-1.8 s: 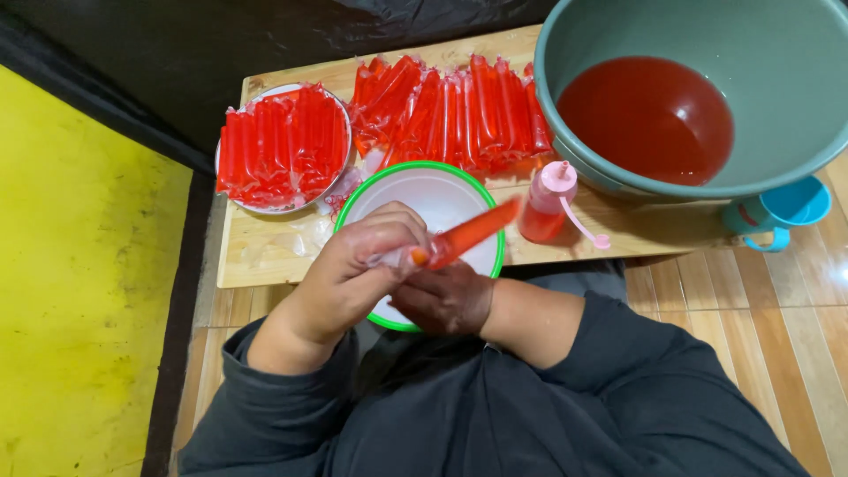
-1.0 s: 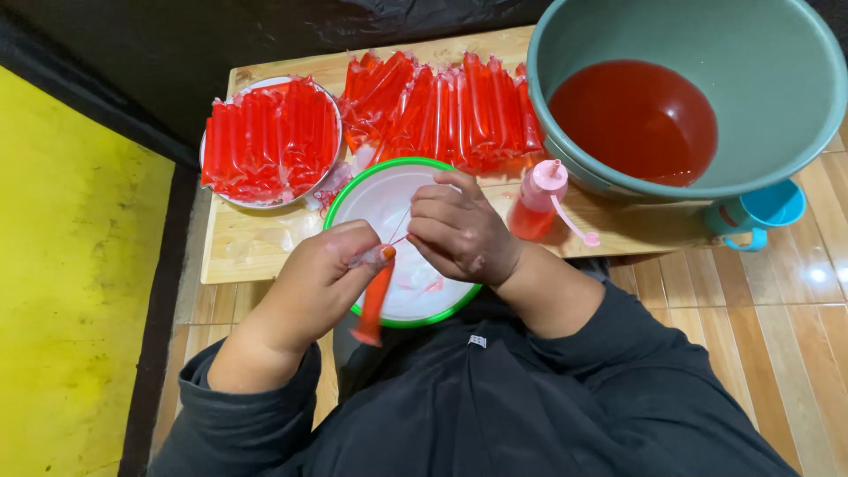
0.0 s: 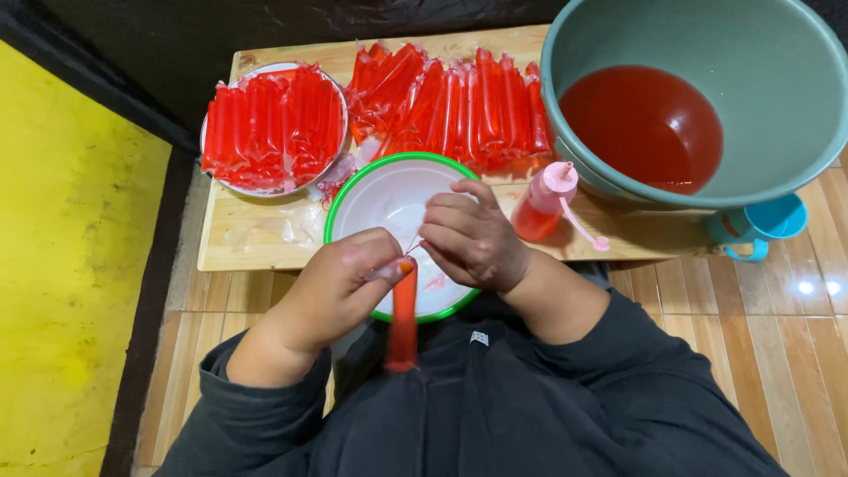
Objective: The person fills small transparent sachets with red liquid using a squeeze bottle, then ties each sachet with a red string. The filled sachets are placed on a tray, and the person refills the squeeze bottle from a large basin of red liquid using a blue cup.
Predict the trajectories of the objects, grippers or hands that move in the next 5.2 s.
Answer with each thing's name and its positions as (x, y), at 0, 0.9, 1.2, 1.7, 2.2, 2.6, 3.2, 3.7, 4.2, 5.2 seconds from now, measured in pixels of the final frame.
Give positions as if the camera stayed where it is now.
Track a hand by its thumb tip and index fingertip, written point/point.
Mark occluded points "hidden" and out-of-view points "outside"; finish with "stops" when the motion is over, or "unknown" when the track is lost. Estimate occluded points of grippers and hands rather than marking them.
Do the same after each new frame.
red-filled plastic sachet: (404, 314) (457, 303) (397, 212) (407, 242) (419, 262) (404, 287) (408, 284) (410, 282) (407, 275) (421, 262)
left hand: (406, 265)/(389, 281) (397, 257)/(393, 273) (409, 254)/(393, 260) (400, 235)/(391, 243) (410, 253)/(409, 252) (427, 266)/(438, 240) (431, 261)/(434, 258) (430, 266)/(435, 263) (420, 252)/(429, 248) (434, 265)/(439, 262)
right hand: (418, 242)/(419, 235) (430, 251)/(409, 239) (402, 261)/(388, 227) (409, 244)/(411, 245) (422, 249)/(419, 247) (421, 259)/(415, 260) (446, 240)/(444, 251) (436, 261)/(415, 256) (432, 259)/(438, 253) (433, 258)/(422, 259)

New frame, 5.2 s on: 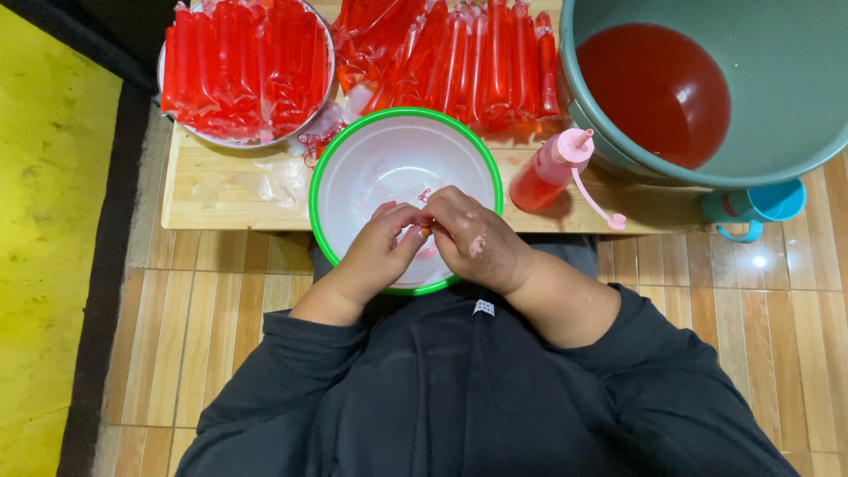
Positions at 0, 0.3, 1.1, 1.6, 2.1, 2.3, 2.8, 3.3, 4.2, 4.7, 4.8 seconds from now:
red-filled plastic sachet: (424, 232) (407, 252) (391, 232) (381, 219) (439, 119) (469, 34) (464, 26) (466, 59) stops
left hand: (428, 231)/(434, 229) (419, 224)/(428, 222) (422, 230)/(424, 233) (372, 192)/(380, 187) (362, 186)/(351, 155) (382, 202)/(378, 171) (365, 208)/(367, 184) (354, 199)/(351, 174) (422, 252)/(420, 215) (420, 242)/(436, 252) (417, 245)/(435, 256)
right hand: (429, 224)/(418, 225) (430, 218)/(438, 215) (452, 211)/(424, 221) (431, 224)/(423, 190) (451, 156)/(460, 110) (467, 93)/(469, 38) (470, 90)/(450, 58) (446, 225)/(449, 215) (428, 239)/(431, 239) (444, 208)/(443, 203) (447, 197)/(447, 192)

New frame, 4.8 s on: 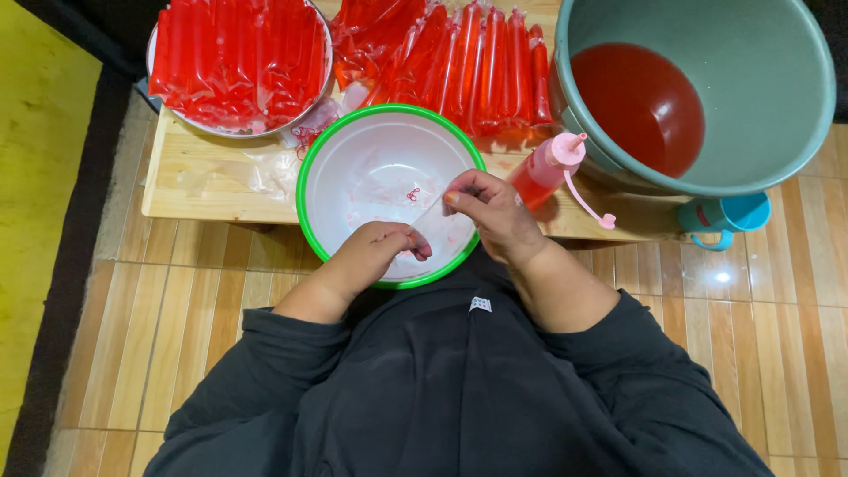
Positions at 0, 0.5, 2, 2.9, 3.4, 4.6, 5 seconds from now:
clear plastic sachet: (427, 216) (404, 217) (435, 217) (439, 228) (435, 235) (429, 218) (434, 220)
red-filled plastic sachet: hidden hidden hidden hidden hidden (502, 199) (490, 180)
left hand: (413, 240)/(429, 252) (365, 207)/(375, 196) (422, 226)/(422, 229) (428, 236)/(429, 237) (429, 244)/(430, 238) (416, 231)/(412, 226) (414, 237)/(412, 232)
right hand: (444, 194)/(444, 190) (456, 239)/(456, 235) (444, 224)/(445, 209) (453, 229)/(458, 232) (449, 238)/(451, 236) (486, 247)/(508, 222) (473, 225)/(488, 188)

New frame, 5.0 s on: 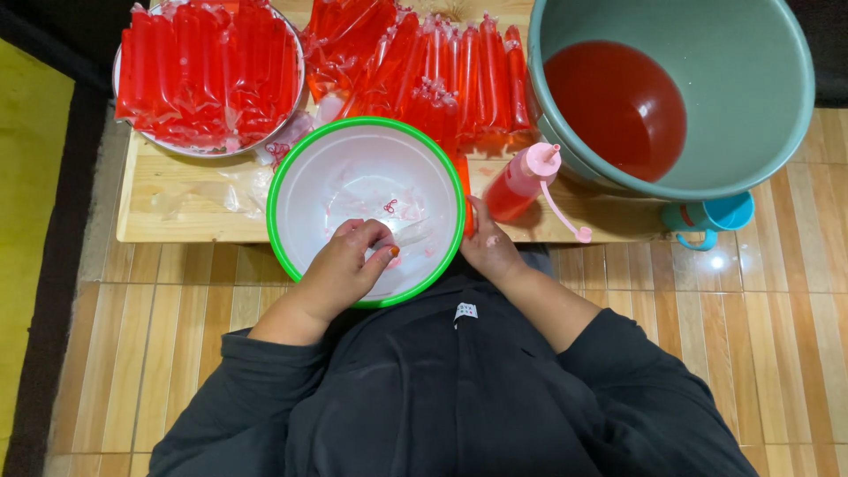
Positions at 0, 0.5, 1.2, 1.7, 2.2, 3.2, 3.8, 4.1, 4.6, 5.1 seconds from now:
clear plastic sachet: (411, 235) (410, 233) (408, 225) (412, 232) (398, 241) (365, 261) (364, 262) (372, 260) (369, 253) (366, 244)
squeeze bottle with pink cap: (521, 183) (521, 183) (508, 203) (509, 224) (501, 172) (448, 120) (472, 133) (494, 142) (498, 186) (513, 182)
left hand: (391, 252)/(389, 248) (391, 251)/(387, 246) (387, 246)/(386, 237) (390, 244)/(389, 241) (424, 236)/(428, 229) (408, 203)/(395, 214) (417, 203)/(409, 214) (410, 200)/(408, 220) (413, 201)/(421, 208) (378, 187)/(402, 180)
right hand: (455, 234)/(468, 195) (491, 242)/(499, 241) (486, 228)/(520, 177) (518, 242)/(503, 193) (474, 203)/(468, 160) (432, 139)/(395, 127) (462, 130)/(436, 136) (497, 154)/(462, 137) (490, 223)/(503, 151) (512, 213)/(536, 195)

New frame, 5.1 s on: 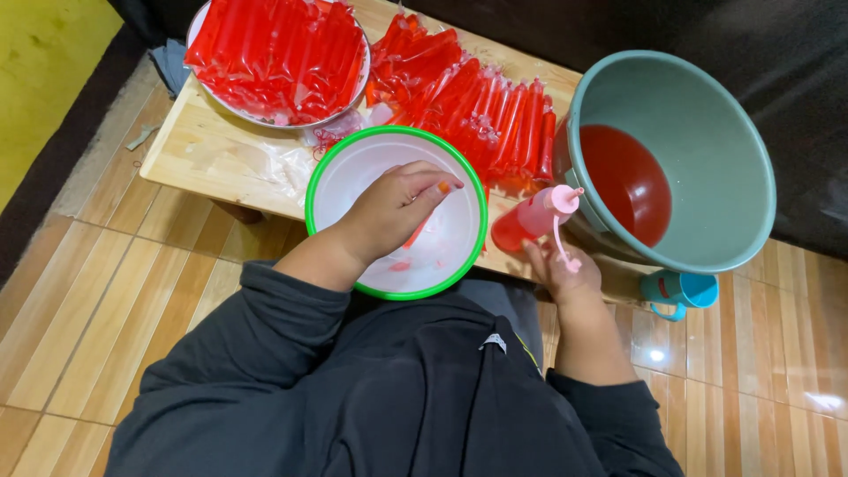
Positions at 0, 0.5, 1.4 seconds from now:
clear plastic sachet: (417, 231) (430, 234) (394, 227)
left hand: (447, 182)/(463, 183) (443, 200)/(452, 153) (394, 203)/(375, 206)
right hand: (527, 246)/(547, 237) (433, 202)/(432, 201) (412, 211)/(400, 202)

